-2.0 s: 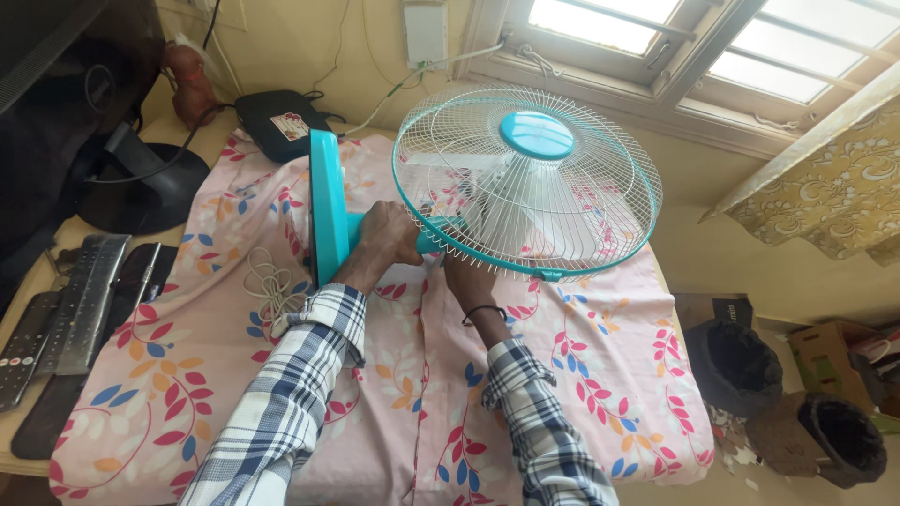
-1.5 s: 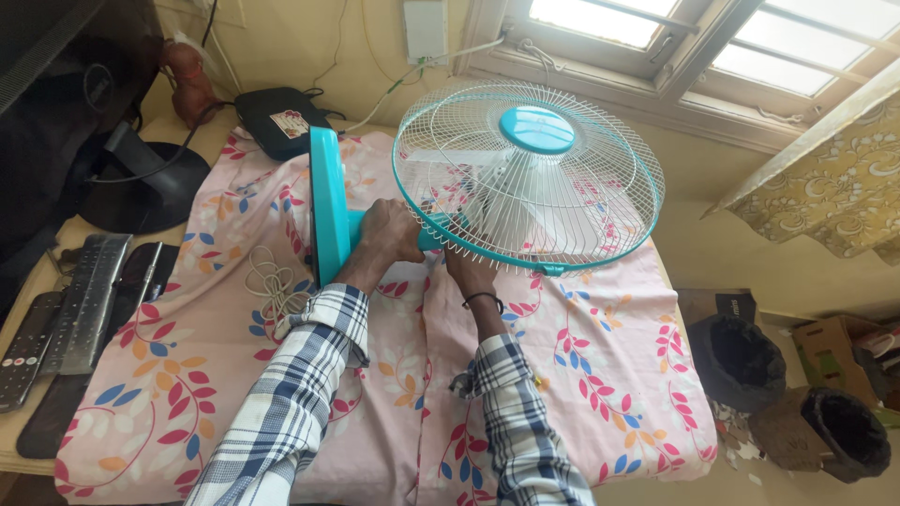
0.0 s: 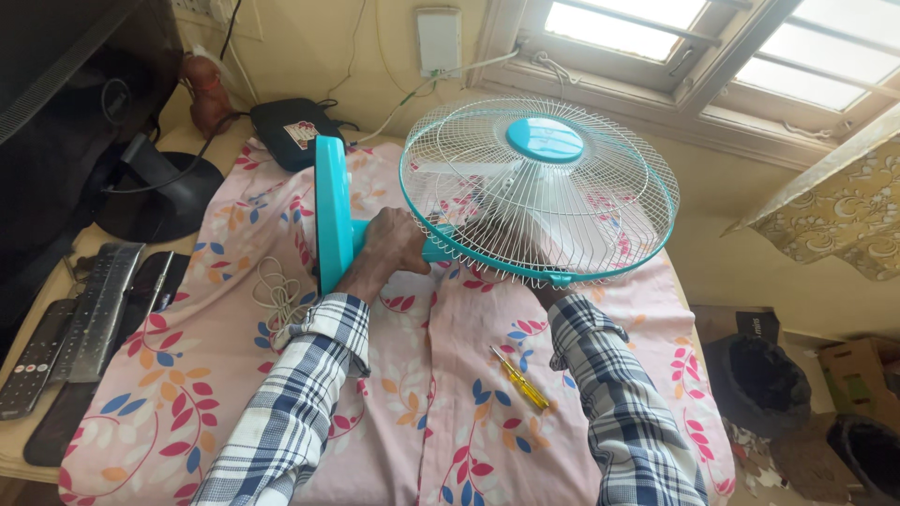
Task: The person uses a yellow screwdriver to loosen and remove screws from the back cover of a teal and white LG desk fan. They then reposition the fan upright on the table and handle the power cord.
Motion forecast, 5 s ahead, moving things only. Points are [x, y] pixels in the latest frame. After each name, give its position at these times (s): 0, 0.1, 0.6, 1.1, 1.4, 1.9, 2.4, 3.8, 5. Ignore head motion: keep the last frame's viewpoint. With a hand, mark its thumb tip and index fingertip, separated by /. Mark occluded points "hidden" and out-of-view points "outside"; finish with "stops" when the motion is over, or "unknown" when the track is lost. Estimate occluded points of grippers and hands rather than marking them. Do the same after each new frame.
teal and white desk fan: [478, 209] [476, 210] [471, 207] [466, 204] [471, 206] [474, 207] [476, 210] [466, 193] [471, 194]
left hand: [416, 265]/[407, 249] [416, 265]/[407, 248] [416, 265]/[413, 245] [415, 262]/[411, 245] [417, 262]/[410, 245] [417, 264]/[407, 247] [417, 267]/[410, 248] [419, 262]/[415, 235] [421, 259]/[420, 223]
right hand: [479, 248]/[483, 230] [482, 249]/[485, 231] [463, 273]/[471, 257] [496, 321]/[502, 288] [481, 273]/[470, 252] [480, 246]/[472, 227] [475, 249]/[469, 231] [464, 237]/[457, 226] [502, 283]/[508, 255]

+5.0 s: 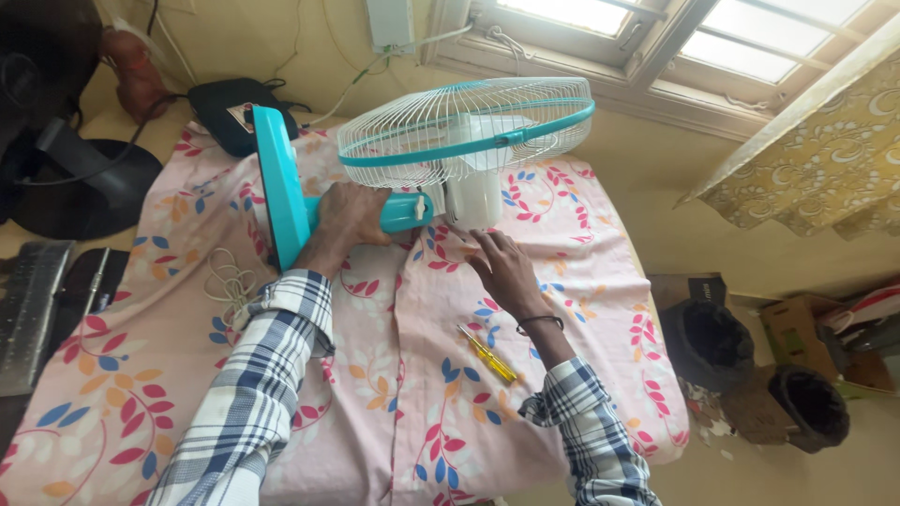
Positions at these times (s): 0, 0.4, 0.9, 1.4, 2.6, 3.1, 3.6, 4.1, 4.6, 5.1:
right hand: [467, 258]/[472, 229] [434, 222]/[417, 190] [432, 217]/[423, 201] [431, 220]/[407, 201] [425, 227]/[408, 198] [431, 215]/[417, 192] [434, 211]/[423, 201] [427, 213]/[429, 203] [442, 242]/[445, 201] [501, 314]/[504, 296]

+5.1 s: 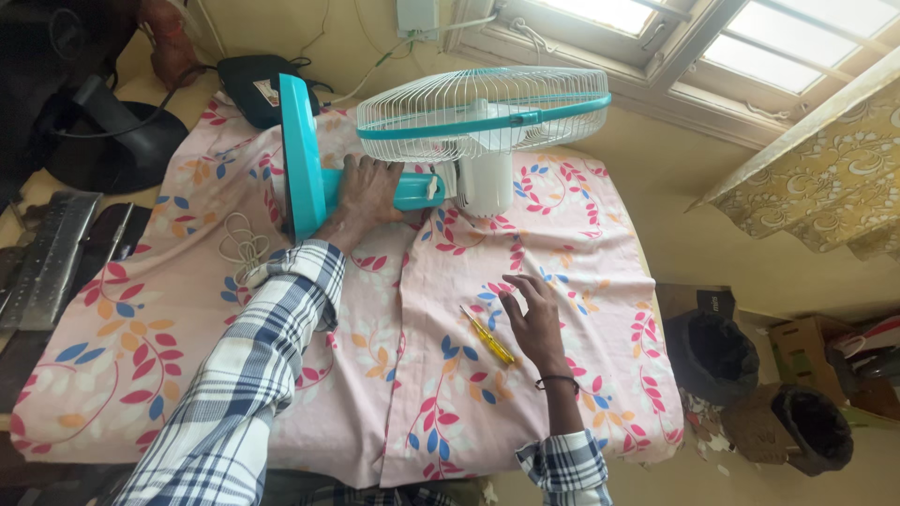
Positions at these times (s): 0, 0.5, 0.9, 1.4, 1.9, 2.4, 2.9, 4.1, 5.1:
yellow screwdriver: [488, 337] [488, 337] [488, 331] [493, 330] [482, 309] [472, 265] stops
left hand: [398, 218]/[393, 167] [386, 220]/[389, 170] [380, 265]/[377, 213] [379, 311]/[365, 271] [374, 350]/[368, 328] [377, 349]/[371, 327] [399, 336]/[391, 312] [376, 357]/[363, 321] [370, 299]/[380, 225]
right hand: [502, 293]/[506, 277] [483, 318]/[486, 305] [482, 322]/[483, 313] [484, 336]/[492, 326] [475, 311]/[483, 296] [466, 265]/[473, 258] [466, 275]/[470, 264] [484, 368]/[486, 360] [513, 349]/[521, 268]

